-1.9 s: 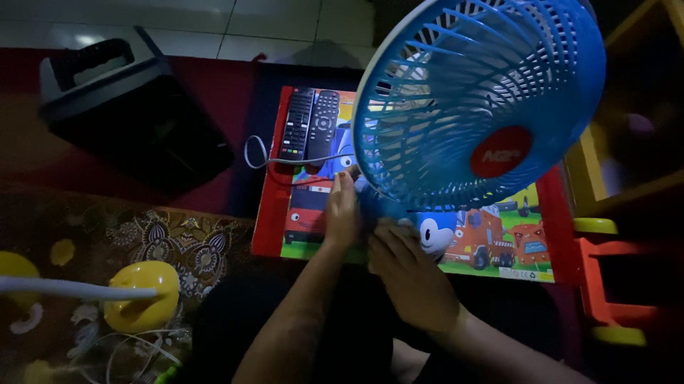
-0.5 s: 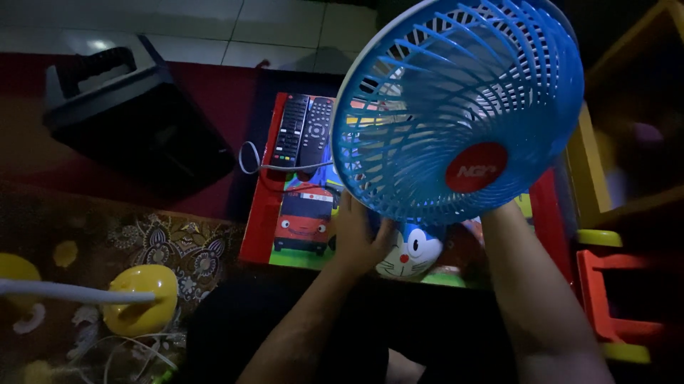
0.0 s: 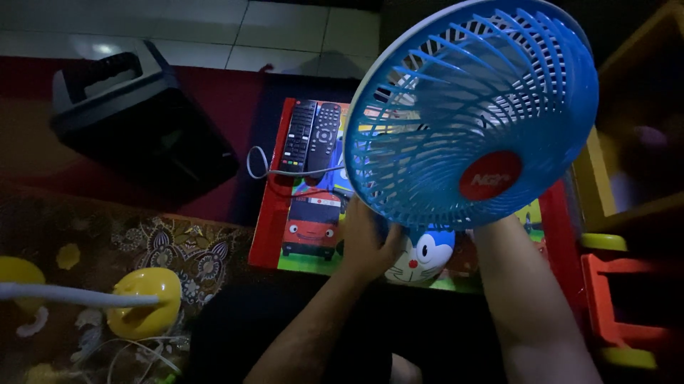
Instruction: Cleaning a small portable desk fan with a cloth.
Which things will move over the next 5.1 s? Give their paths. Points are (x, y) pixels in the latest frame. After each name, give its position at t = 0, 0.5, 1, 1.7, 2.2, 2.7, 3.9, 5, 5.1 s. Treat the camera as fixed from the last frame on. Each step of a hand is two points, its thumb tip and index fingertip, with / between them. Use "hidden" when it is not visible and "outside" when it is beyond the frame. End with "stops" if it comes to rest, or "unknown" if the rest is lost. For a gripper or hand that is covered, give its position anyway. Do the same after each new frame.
blue cartoon desk fan: (466, 132) (462, 134) (451, 134) (453, 134) (444, 130) (435, 146) (452, 146) (457, 152) (453, 152)
small pale cleaning cloth: hidden (483, 228) (428, 250) (418, 251) (452, 227) (434, 232) (423, 241) (513, 233) (515, 227)
left hand: (398, 218)/(379, 186) (395, 219)/(388, 193) (390, 217)/(383, 194) (392, 217)/(385, 193) (390, 217)/(382, 194) (397, 226)/(397, 191) (396, 205)/(378, 154) (402, 208)/(380, 138) (400, 202)/(380, 140)
right hand: (441, 214)/(436, 198) (430, 258)/(433, 221) (401, 300)/(438, 229) (380, 300)/(426, 234) (405, 243)/(419, 216) (403, 236)/(426, 212) (422, 258)/(419, 241) (517, 236)/(526, 228) (515, 225)/(526, 217)

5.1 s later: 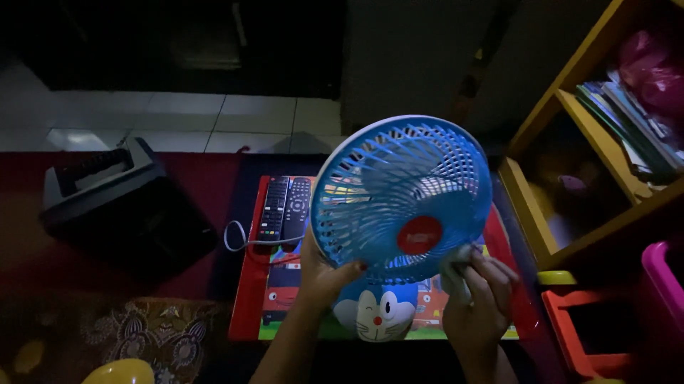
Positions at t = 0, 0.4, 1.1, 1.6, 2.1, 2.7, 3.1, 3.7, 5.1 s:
small pale cleaning cloth: (455, 271) (469, 239) (448, 241) (440, 250) (446, 244) (452, 235) (451, 233) (441, 229) (399, 207)
right hand: (455, 269)/(462, 262) (463, 243)/(473, 234) (448, 255)/(452, 252) (438, 264)/(447, 256) (444, 254)/(448, 252) (448, 249)/(455, 242) (451, 248)/(456, 236) (440, 245)/(444, 233) (396, 240)/(388, 218)

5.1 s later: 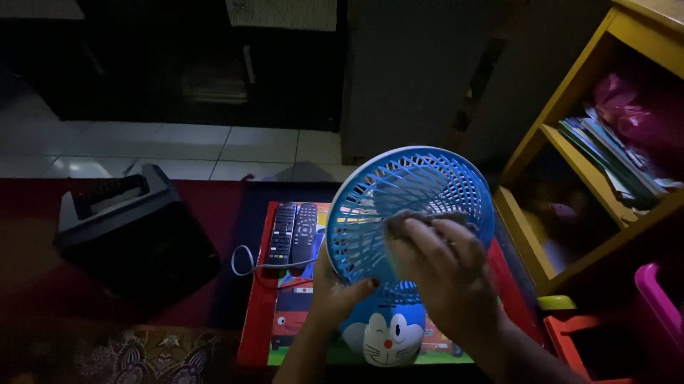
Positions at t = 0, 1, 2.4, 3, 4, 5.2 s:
small pale cleaning cloth: (404, 228) (421, 231) (436, 234) (418, 274) (425, 288) (412, 285)
right hand: (401, 259)/(394, 238) (417, 272)/(411, 247) (423, 273)/(414, 257) (399, 320)/(389, 303) (410, 308)/(413, 292) (406, 302)/(410, 285)

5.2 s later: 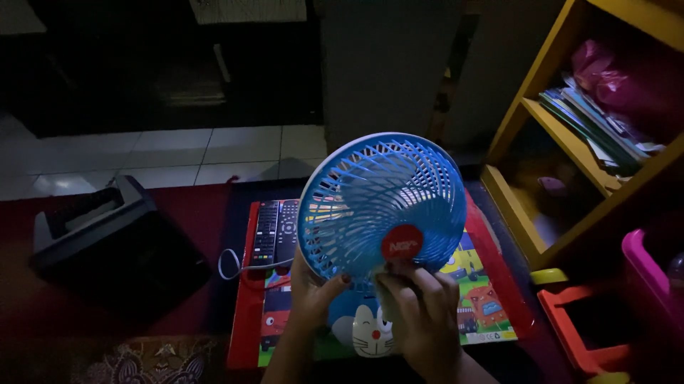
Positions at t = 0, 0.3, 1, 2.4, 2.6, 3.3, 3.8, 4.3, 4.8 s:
small pale cleaning cloth: (389, 275) (421, 282) (436, 279) (411, 294) (438, 282) (445, 273) (452, 279) (442, 273) (441, 273)
right hand: (385, 293)/(385, 276) (409, 292)/(414, 287) (426, 283)/(436, 277) (412, 302)/(416, 300) (418, 291)/(427, 291) (435, 279)/(444, 277) (446, 269)/(452, 263) (425, 278)/(442, 281) (433, 274)/(436, 273)

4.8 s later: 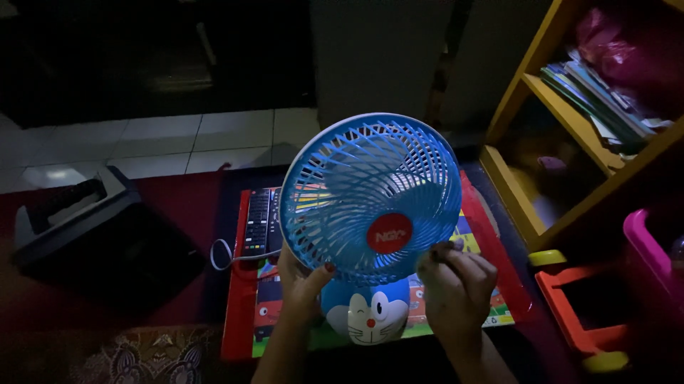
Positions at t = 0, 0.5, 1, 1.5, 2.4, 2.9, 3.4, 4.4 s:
small pale cleaning cloth: (434, 258) (457, 247) (444, 241) (435, 245) (463, 211) (463, 206) (455, 230) (454, 155)
right hand: (427, 259)/(429, 259) (454, 238)/(462, 230) (433, 245)/(444, 249) (424, 247)/(433, 253) (456, 209)/(465, 200) (456, 209)/(462, 201) (443, 224)/(455, 214) (446, 141)/(455, 133)

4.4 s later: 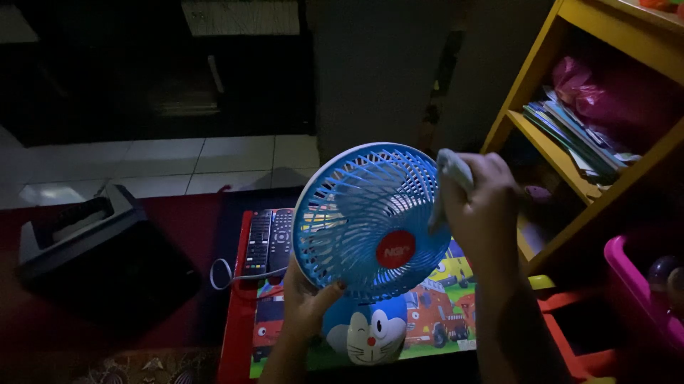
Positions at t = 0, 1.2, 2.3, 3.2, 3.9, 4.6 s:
small pale cleaning cloth: (449, 181) (444, 203) (436, 177) (408, 169) (366, 174) (336, 195)
right hand: (442, 169)/(450, 162) (447, 205)/(446, 183) (434, 176)/(436, 160) (408, 178)/(403, 157) (376, 183)/(357, 165) (349, 206)/(322, 178)

